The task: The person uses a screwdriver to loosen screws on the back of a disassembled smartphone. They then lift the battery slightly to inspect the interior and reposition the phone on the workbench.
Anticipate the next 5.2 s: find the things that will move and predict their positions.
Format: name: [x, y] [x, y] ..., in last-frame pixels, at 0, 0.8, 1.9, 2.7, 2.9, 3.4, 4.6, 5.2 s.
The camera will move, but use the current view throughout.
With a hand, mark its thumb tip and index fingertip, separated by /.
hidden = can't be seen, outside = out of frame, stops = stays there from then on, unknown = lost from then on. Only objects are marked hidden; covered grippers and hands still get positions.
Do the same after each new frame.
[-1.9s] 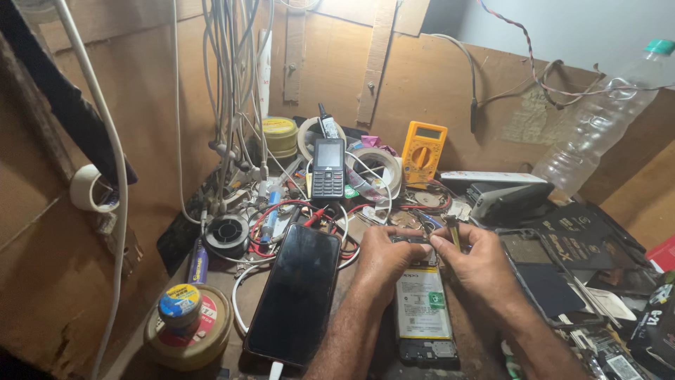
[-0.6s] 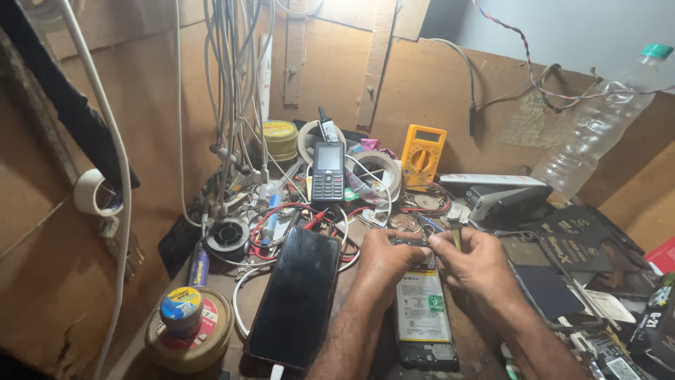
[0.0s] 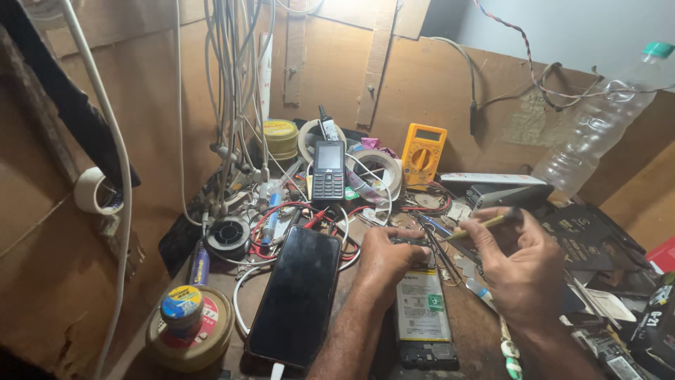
yellow screwdriver with black cap: [481, 225] [475, 223] [464, 223] [469, 217] [468, 217] [469, 218] [460, 229] [454, 231]
right hand: [469, 224]/[477, 214] [457, 227]/[494, 188] [458, 220]/[472, 209] [445, 220]/[467, 206] [444, 221]/[462, 207] [443, 219]/[468, 213] [451, 240]/[453, 227] [443, 236]/[450, 227]

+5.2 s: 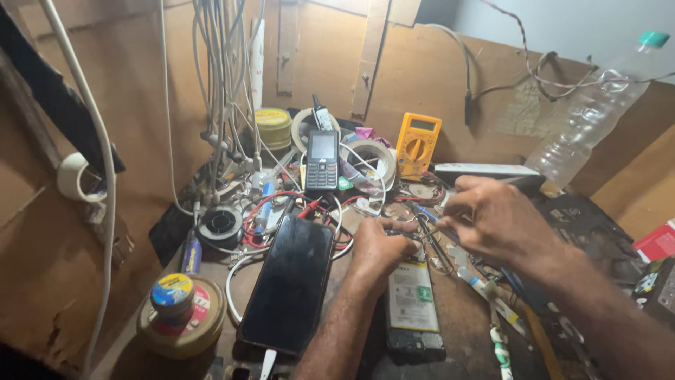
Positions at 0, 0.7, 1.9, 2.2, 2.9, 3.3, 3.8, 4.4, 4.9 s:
yellow screwdriver with black cap: [447, 221] [447, 219] [443, 216] [446, 219] [439, 219] [441, 221] [434, 224] [432, 225] [430, 229]
right hand: [436, 226]/[444, 217] [441, 228]/[440, 207] [431, 221]/[443, 212] [442, 227]/[440, 213] [434, 220]/[441, 213] [438, 228]/[441, 217] [450, 227]/[439, 218] [433, 225]/[439, 217] [432, 230]/[442, 220]

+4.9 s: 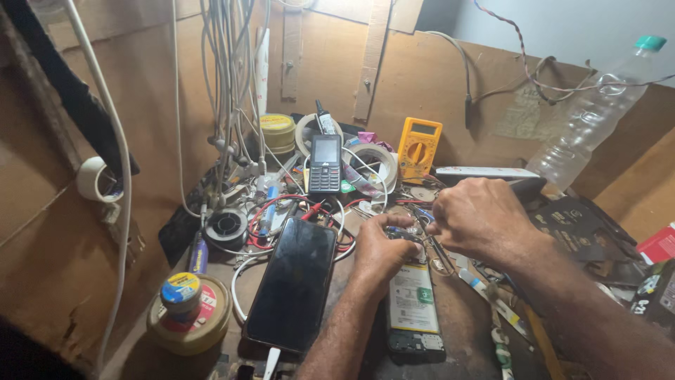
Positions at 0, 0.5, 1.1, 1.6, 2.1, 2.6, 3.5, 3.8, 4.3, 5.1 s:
opened smartphone with exposed battery: [412, 294] [412, 294] [413, 294] [416, 292] [415, 293] [401, 286] stops
yellow screwdriver with black cap: [432, 231] [433, 235] [494, 244] [496, 253] [487, 262] [496, 267] [459, 269] [452, 272] [455, 268] [464, 277]
left hand: [419, 250]/[409, 224] [418, 250]/[409, 224] [411, 235]/[405, 220] [403, 216]/[414, 225] [423, 256]/[416, 229] [407, 249]/[399, 227] [406, 253]/[395, 234] stops
right hand: [434, 233]/[445, 223] [432, 231]/[448, 223] [484, 245]/[487, 239] [486, 249]/[484, 249] [479, 256]/[479, 256] [512, 241]/[498, 253] [438, 275]/[450, 273] [428, 277]/[436, 275] [441, 276]/[450, 273] [441, 286]/[456, 279]

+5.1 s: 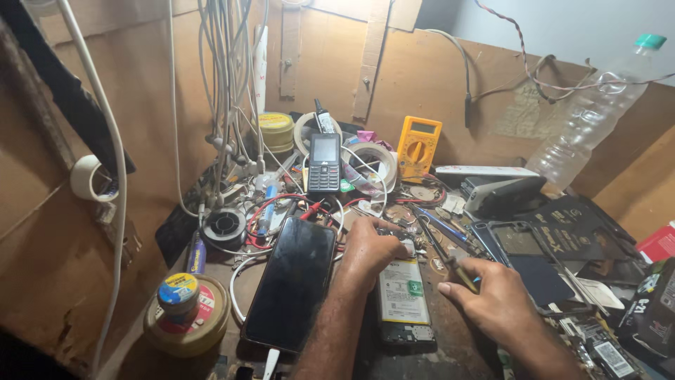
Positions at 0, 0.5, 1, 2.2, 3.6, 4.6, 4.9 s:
opened smartphone with exposed battery: [402, 289] [406, 294] [411, 293] [417, 291] stops
yellow screwdriver with black cap: [463, 277] [468, 266] [463, 252] [450, 252] [444, 255] [436, 251] [439, 249]
left hand: [407, 251]/[397, 233] [416, 259]/[399, 233] [415, 254]/[409, 235] stops
right hand: [440, 285]/[455, 278] [458, 267]/[465, 267] [446, 251]/[443, 247] [430, 252]/[423, 253] [430, 256]/[440, 245] [431, 258]/[439, 250] [432, 258]/[439, 251]

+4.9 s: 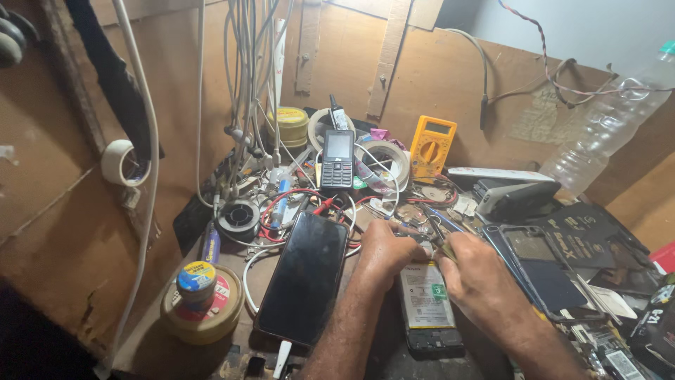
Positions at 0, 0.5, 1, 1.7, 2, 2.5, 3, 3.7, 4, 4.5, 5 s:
opened smartphone with exposed battery: [426, 293] [424, 295] [424, 295] [424, 295] [424, 294] [425, 295] [425, 295] [423, 294] [423, 294] [435, 297] [445, 268]
yellow screwdriver with black cap: [448, 250] [470, 251] [455, 255] [458, 257] [454, 256] [453, 256] [449, 256] [475, 272] [465, 274] [492, 264] [469, 231]
right hand: [441, 259]/[447, 253] [455, 253]/[460, 255] [437, 257]/[447, 259] [439, 259]/[447, 267] [437, 258]/[451, 260] [440, 261]/[453, 259] [439, 259]/[444, 256] [460, 275]/[472, 269] [442, 278]/[461, 280] [474, 262]/[475, 270] [447, 229]/[445, 233]

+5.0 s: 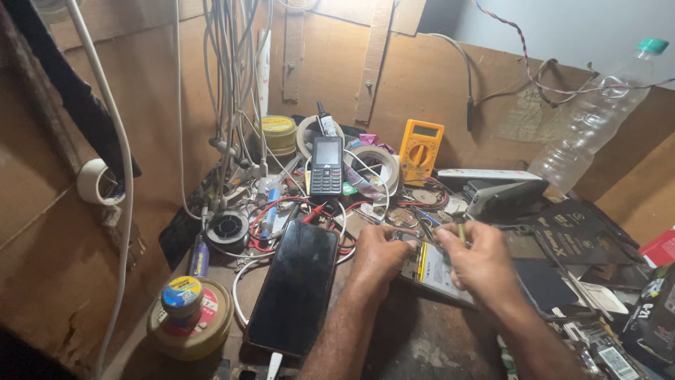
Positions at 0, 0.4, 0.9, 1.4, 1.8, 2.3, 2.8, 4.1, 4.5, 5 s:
yellow screwdriver with black cap: [462, 232] [450, 236] [448, 237] [447, 238] [457, 237] [452, 238] [445, 240] [489, 220] [479, 223] [469, 232]
right hand: [440, 231]/[438, 235] [429, 237]/[428, 243] [427, 238]/[429, 241] [427, 240]/[433, 239] [432, 238]/[433, 240] [428, 243]/[431, 242] [427, 242]/[433, 236] [473, 206]/[460, 212] [470, 221]/[474, 214] [458, 232]/[487, 208]

